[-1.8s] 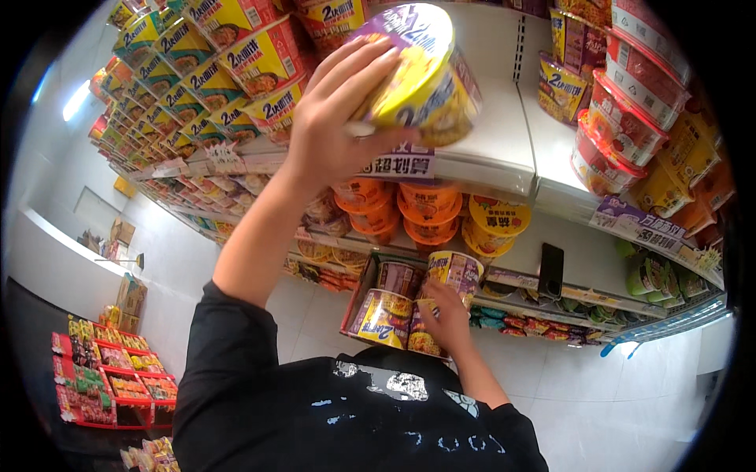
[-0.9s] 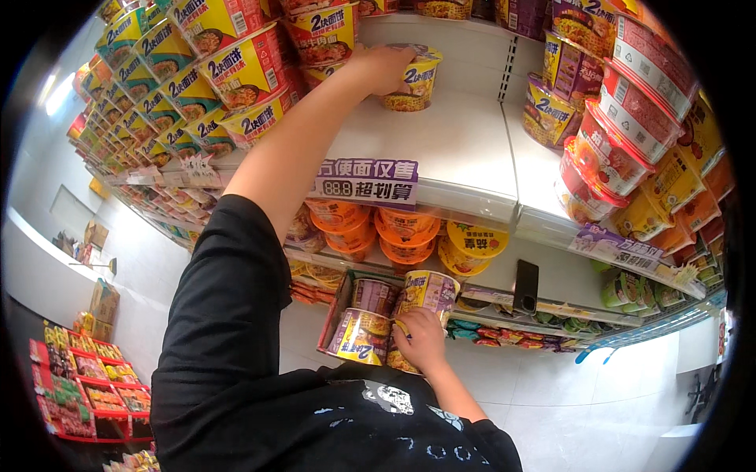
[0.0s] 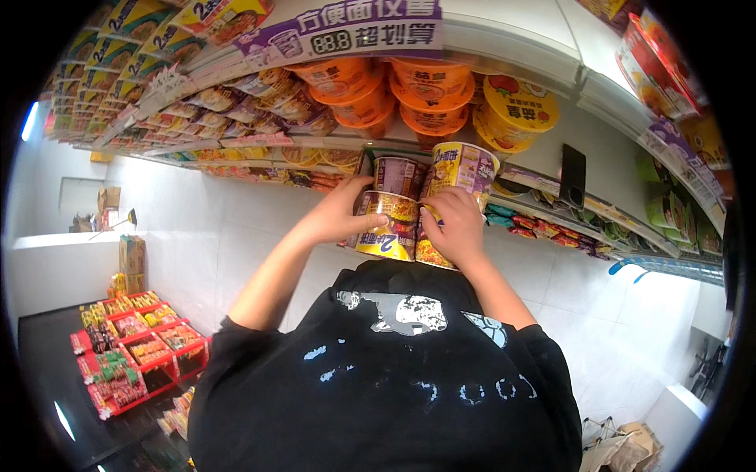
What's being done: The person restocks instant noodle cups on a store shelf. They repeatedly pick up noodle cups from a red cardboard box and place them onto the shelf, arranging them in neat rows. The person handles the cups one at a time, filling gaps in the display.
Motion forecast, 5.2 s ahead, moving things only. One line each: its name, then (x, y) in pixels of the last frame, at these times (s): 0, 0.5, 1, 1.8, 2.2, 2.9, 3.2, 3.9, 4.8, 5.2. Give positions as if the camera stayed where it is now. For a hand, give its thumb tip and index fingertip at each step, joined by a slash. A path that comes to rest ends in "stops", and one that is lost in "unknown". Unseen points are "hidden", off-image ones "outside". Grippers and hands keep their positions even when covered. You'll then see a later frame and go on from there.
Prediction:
purple and yellow noodle cup: (387, 225) (385, 230) (333, 144) outside outside outside outside outside stops
left hand: (383, 226)/(372, 179) (381, 241)/(368, 216) (307, 231)/(283, 86) outside outside outside outside outside (563, 21)/outside (436, 163)/(422, 151)

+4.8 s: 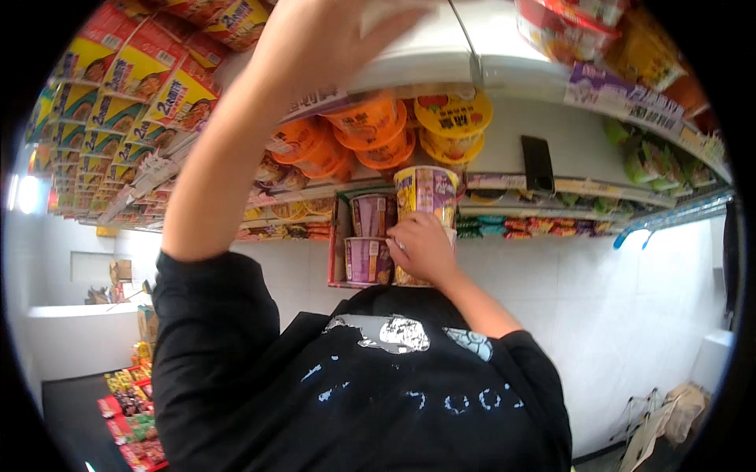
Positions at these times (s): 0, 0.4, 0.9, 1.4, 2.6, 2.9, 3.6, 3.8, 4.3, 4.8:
purple and yellow noodle cup: (426, 196) (426, 196) (426, 193) (441, 192) outside outside outside outside outside outside
left hand: (424, 21)/outside (393, 193)/(381, 184) (416, 192)/(411, 189) (431, 197)/(403, 172) outside outside (275, 57)/(264, 42) (271, 67)/(268, 60) outside outside
right hand: (394, 242)/(394, 234) (389, 247)/(390, 240) (421, 219)/(446, 191) (439, 217)/(475, 188) (401, 250)/(401, 224) (401, 249)/(402, 223) (406, 254)/(433, 214) (405, 257)/(439, 213) (411, 254)/(442, 215) (404, 257)/(441, 214)

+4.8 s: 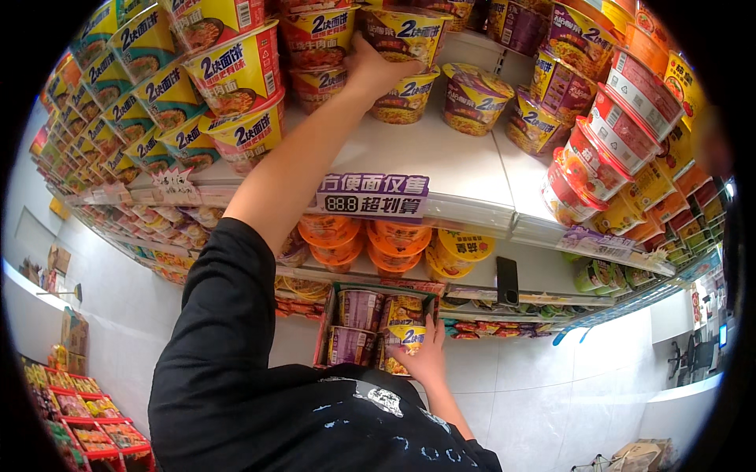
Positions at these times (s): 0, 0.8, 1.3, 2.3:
purple and yellow noodle cup: (405, 348) (437, 344) (512, 77) (494, 61)
right hand: (394, 349)/(431, 316) (433, 350)/(477, 303) (495, 89)/(567, 62) (515, 67)/(515, 36)

